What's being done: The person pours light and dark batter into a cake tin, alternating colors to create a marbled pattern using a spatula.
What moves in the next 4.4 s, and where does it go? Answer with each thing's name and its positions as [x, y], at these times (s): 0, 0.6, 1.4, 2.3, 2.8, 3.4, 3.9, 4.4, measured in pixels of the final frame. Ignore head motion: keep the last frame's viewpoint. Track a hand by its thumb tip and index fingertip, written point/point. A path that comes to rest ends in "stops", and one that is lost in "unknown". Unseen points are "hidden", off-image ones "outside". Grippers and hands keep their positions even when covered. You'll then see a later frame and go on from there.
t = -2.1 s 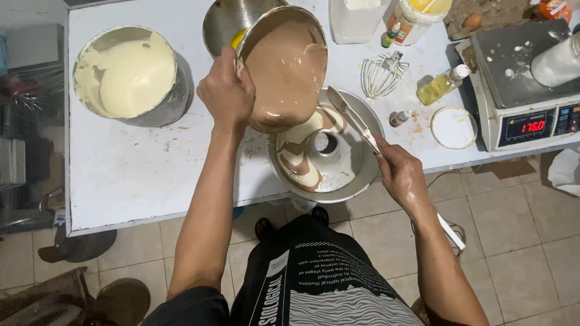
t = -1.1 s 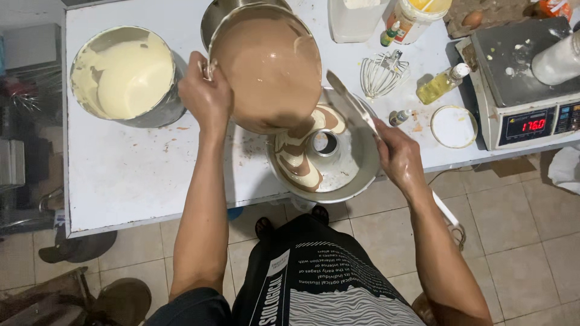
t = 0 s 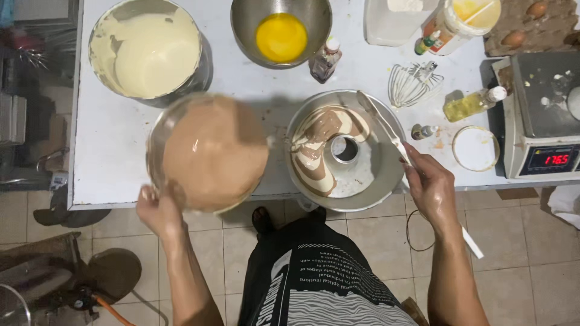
steel bowl of brown batter: [208, 152] [196, 162] stops
steel mixer pot of cream batter: [150, 51] [149, 55] [281, 54] [333, 63] [338, 62] [334, 59] [295, 48] [196, 38]
long white spatula: [410, 163] [398, 164] [405, 162] [415, 176] [416, 175] [415, 172] [382, 172] [427, 171]
left hand: [167, 183]/[157, 198] [134, 88]/[124, 96] [231, 67]/[233, 80] [287, 81]/[304, 81] [290, 77]/[310, 75] [291, 61]/[304, 56] [233, 54]/[240, 43] [130, 67]/[125, 68]
right hand: [405, 165]/[400, 145] [395, 165]/[394, 148] [404, 161]/[401, 143] [414, 173]/[411, 155] [414, 173]/[412, 155] [409, 167]/[407, 150] [374, 171]/[369, 154] [428, 173]/[421, 152]

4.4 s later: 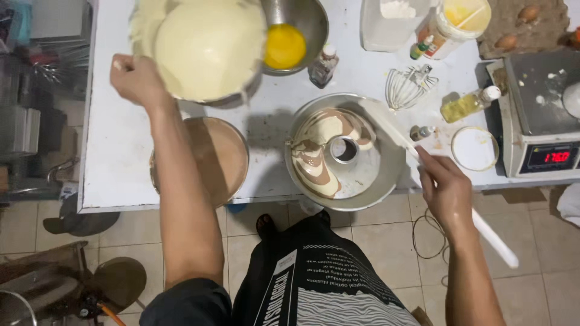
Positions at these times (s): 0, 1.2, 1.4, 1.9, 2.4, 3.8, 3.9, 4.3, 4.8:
steel bowl of brown batter: [201, 163] [215, 166] [224, 156] [295, 98] [349, 84] [344, 73] [342, 71] [304, 64] [283, 74]
steel mixer pot of cream batter: [199, 45] [158, 55] stops
long white spatula: [424, 167] [441, 165] [433, 157] [411, 154] [427, 138] [439, 142] [439, 141] [425, 156] [422, 123]
left hand: [138, 73]/[133, 74] [181, 186]/[170, 193] [173, 183]/[168, 189] [243, 102]/[239, 105] [286, 83]/[287, 82] [283, 75]/[287, 66] [276, 68]/[280, 71] [239, 80]/[239, 86] [218, 97]/[219, 96]
right hand: [425, 169]/[417, 148] [421, 149]/[431, 130] [429, 158]/[431, 142] [398, 149]/[392, 135] [414, 135]/[406, 122] [429, 138]/[421, 121] [426, 138]/[419, 122] [408, 152]/[399, 143] [411, 128]/[398, 116]

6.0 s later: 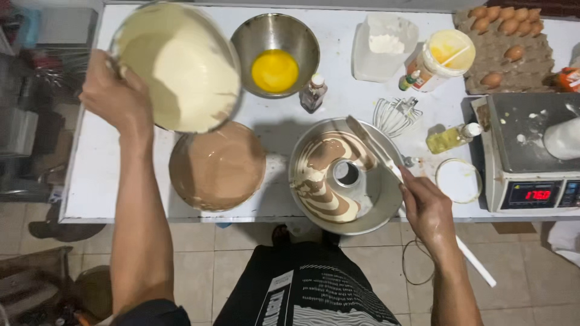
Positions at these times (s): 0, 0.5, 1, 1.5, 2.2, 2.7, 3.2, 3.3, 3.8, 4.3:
steel mixer pot of cream batter: [177, 67] [318, 111] [339, 109] [344, 107] [341, 104] [314, 93] [291, 88] [282, 84] [290, 76] [242, 77]
long white spatula: [411, 190] [410, 163] [416, 159] [427, 160] [427, 162] [419, 173] [409, 147] [419, 160] [392, 186] [391, 148]
left hand: [114, 71]/[121, 73] [274, 92]/[282, 101] [295, 108]/[309, 116] [305, 109]/[320, 118] [305, 106]/[316, 107] [271, 90]/[272, 80] [229, 77]/[227, 71] [220, 79]/[213, 76] [230, 75]/[227, 74] [165, 71]/[164, 74]
right hand: [404, 187]/[399, 166] [381, 144]/[383, 148] [392, 154]/[394, 157] [403, 151]/[401, 153] [403, 155]/[397, 153] [398, 166]/[390, 159] [393, 148]/[381, 130] [412, 161]/[401, 143] [381, 183]/[375, 174] [388, 152]/[373, 134]

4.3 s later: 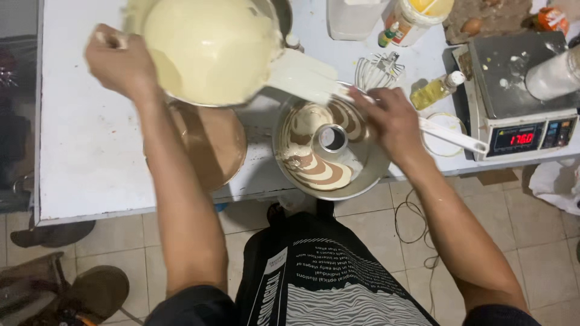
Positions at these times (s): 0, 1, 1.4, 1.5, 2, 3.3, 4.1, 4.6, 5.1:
steel bowl of brown batter: [199, 143] [203, 137] [275, 73] [288, 70] [311, 70] [307, 63] [282, 55] [211, 114] [211, 151]
steel mixer pot of cream batter: [205, 43] [101, 67] stops
long white spatula: [373, 105] [389, 135] [387, 123] [392, 120] [396, 124] [405, 133] [403, 152] [415, 134] [418, 129]
left hand: [117, 47]/[117, 50] [161, 167]/[160, 171] [218, 89]/[218, 95] [231, 80]/[233, 84] [262, 79]/[265, 70] [252, 66]/[258, 56] [228, 72]/[225, 76] [174, 155]/[163, 159] [116, 146]/[132, 161]
right hand: [371, 111]/[353, 91] [375, 129]/[365, 118] [374, 120]/[365, 112] [376, 117]/[368, 108] [383, 121]/[371, 108] [395, 129]/[388, 115] [389, 149]/[382, 134] [388, 129]/[379, 128] [390, 125]/[379, 117]

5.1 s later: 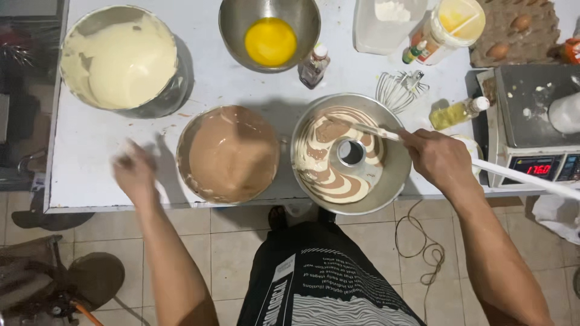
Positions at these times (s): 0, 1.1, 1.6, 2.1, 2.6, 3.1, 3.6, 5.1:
steel mixer pot of cream batter: [124, 62] [315, 66] [349, 64] [354, 61] [366, 63] [366, 64] [364, 62] [125, 46]
long white spatula: [439, 152] [421, 150] [428, 157] [431, 158] [436, 165] [436, 166] [438, 167] [429, 165]
left hand: [131, 140]/[144, 156] [277, 59]/[285, 63] [317, 75]/[313, 95] [319, 76]/[319, 92] [330, 76]/[332, 94] [334, 76]/[334, 94] [330, 72]/[334, 90] [58, 65]/[47, 81]
right hand: [410, 145]/[400, 136] [406, 142]/[407, 123] [405, 140]/[408, 146] [410, 143]/[405, 144] [418, 152]/[412, 145] [416, 154]/[413, 144] [423, 156]/[421, 156] [410, 154]/[404, 151]

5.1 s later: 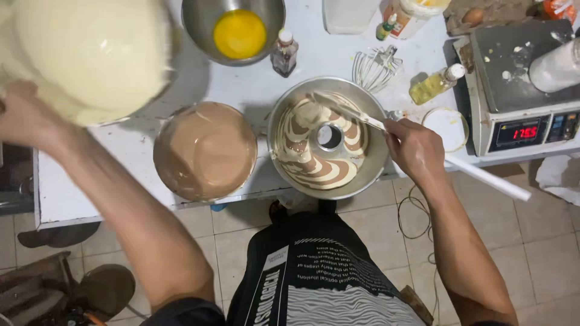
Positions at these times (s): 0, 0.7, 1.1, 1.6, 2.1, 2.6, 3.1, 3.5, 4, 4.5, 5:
steel bowl of brown batter: [205, 151] [205, 151] [199, 142] [303, 74] [332, 70] [324, 65] [291, 56] [260, 51] [200, 166] [204, 158] [204, 158]
steel mixer pot of cream batter: [86, 53] [105, 79] [105, 79] [105, 79] [105, 79] [105, 79] [105, 79] [105, 79] [105, 79] [104, 83] [138, 52]
long white spatula: [410, 141] [412, 143] [406, 144] [409, 128] [413, 134] [407, 133] [416, 143] [411, 140] [406, 135] [403, 147] [387, 125]
left hand: [25, 79]/[16, 96] [111, 145]/[107, 158] [156, 178]/[155, 182] [248, 72]/[250, 62] [273, 78]/[279, 86] [268, 69]/[272, 77] [238, 65]/[238, 72] [206, 81]/[204, 79] [169, 202]/[164, 207] [81, 126]/[91, 136] [65, 48]/[63, 56]
right hand: [389, 132]/[384, 129] [392, 139]/[388, 130] [390, 138]/[387, 129] [393, 119]/[390, 117] [394, 127]/[398, 132] [393, 128]/[389, 125] [404, 140]/[396, 132] [384, 133]/[379, 125] [388, 132]/[386, 128] [390, 144]/[389, 140] [378, 128]/[376, 111]

